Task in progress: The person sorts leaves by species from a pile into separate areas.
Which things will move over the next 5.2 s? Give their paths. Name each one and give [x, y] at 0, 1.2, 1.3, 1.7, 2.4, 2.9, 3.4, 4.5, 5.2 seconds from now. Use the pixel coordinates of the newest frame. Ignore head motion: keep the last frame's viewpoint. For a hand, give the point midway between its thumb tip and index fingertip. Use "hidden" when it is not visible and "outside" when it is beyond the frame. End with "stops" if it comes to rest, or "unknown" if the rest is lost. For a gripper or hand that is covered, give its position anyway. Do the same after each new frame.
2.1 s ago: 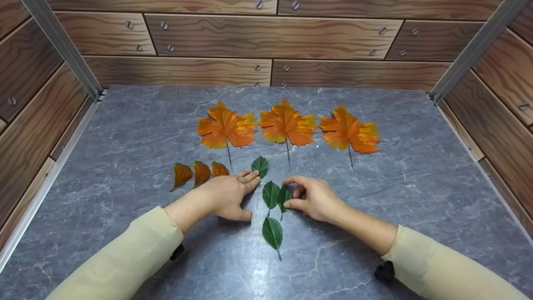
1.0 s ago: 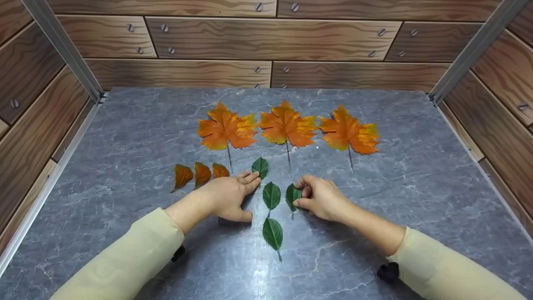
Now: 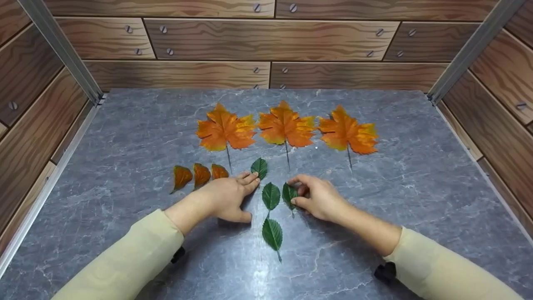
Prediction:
green leaf with pale veins: [290, 196] [298, 203] [298, 203] [296, 203] [299, 184] [285, 168] [279, 166] stops
right hand: [297, 195] [303, 205] [303, 205] [302, 204] [300, 185] [292, 165] [286, 162] [286, 185] [280, 195]

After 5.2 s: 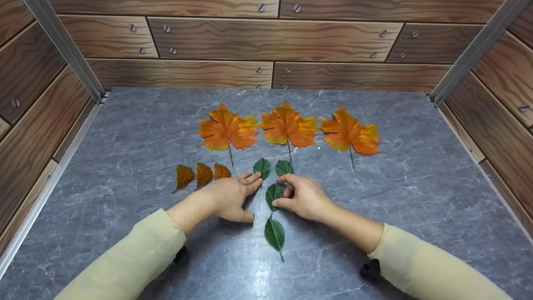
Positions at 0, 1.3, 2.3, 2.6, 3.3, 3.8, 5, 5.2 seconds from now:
oval green leaf: [274, 197] [272, 197] [277, 201] [286, 183] [307, 168] stops
right hand: [282, 196] [280, 196] [281, 200] [288, 186] [313, 163] [310, 163] [299, 183] [292, 196]

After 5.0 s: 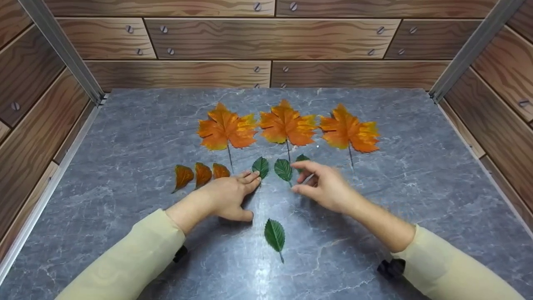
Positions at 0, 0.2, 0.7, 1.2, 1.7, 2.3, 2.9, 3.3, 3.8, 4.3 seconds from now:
larger green leaf: [275, 234] [275, 234] [275, 234] [274, 234] [274, 233] [273, 232] [276, 232] [280, 226] [316, 176] [321, 167]
right hand: [298, 182] [291, 194] [280, 220] [279, 233] [280, 233] [277, 233] [280, 234] [284, 225] [320, 173] [325, 164]

